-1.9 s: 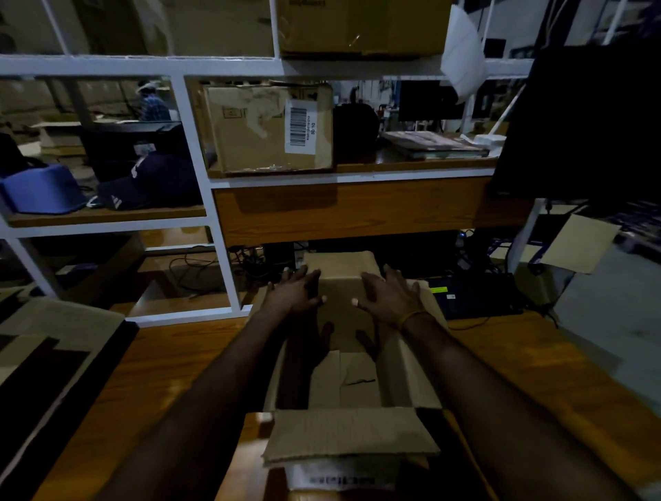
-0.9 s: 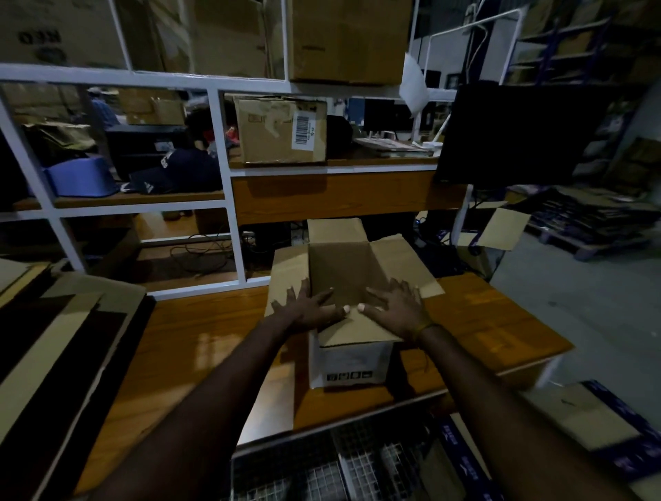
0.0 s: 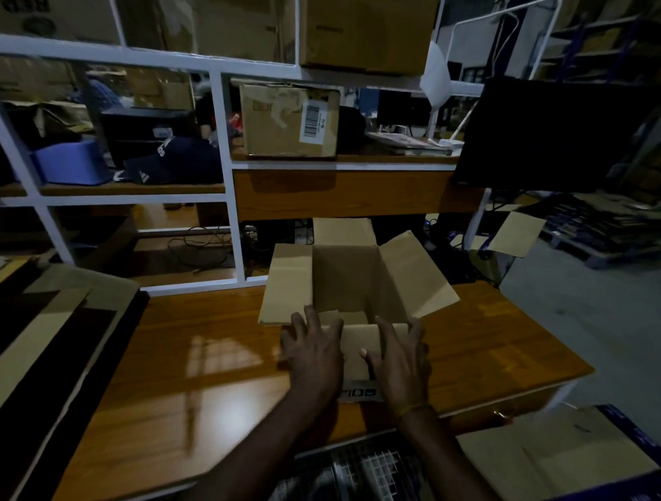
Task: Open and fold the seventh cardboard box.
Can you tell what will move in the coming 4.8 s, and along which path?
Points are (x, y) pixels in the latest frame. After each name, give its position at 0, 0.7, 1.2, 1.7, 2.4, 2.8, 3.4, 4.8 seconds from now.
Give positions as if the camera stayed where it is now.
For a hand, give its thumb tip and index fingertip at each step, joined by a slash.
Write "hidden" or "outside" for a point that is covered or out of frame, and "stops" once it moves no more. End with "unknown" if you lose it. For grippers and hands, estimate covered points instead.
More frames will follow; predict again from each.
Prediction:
small open cardboard box: (351, 308) (346, 296) (344, 288) (294, 300) (244, 322) (225, 380) outside hidden

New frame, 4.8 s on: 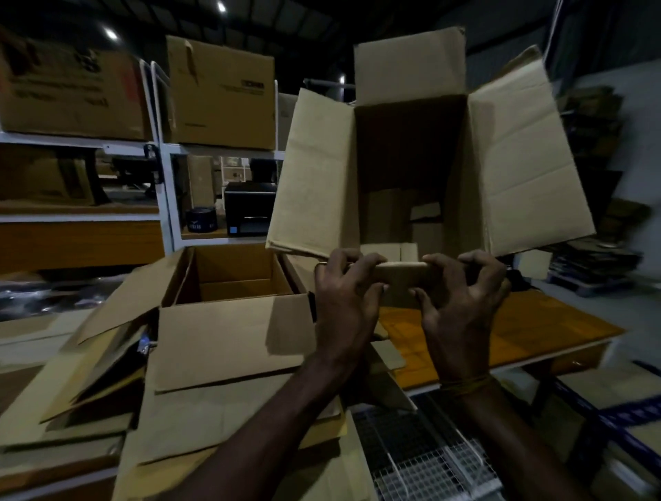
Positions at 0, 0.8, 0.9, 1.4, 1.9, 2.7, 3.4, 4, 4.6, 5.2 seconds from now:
small open cardboard box: (413, 191) (265, 139) (230, 132) (203, 171) (225, 188) (226, 216) (224, 224) (220, 274) (218, 278) (209, 282)
left hand: (381, 285)/(378, 256) (237, 259)/(234, 218) (210, 247)/(206, 208) (193, 236)/(190, 205) (212, 238)/(211, 207) (210, 223)/(210, 219) (210, 229)/(209, 231) (211, 288)/(205, 291) (221, 285)/(210, 297) (218, 295)/(220, 281)
right hand: (417, 294)/(434, 260) (292, 259)/(303, 217) (266, 248)/(274, 207) (232, 239)/(243, 208) (250, 245)/(259, 212) (245, 249)/(255, 218) (240, 253)/(252, 225) (233, 305)/(245, 280) (238, 281)/(248, 275) (242, 304)/(251, 280)

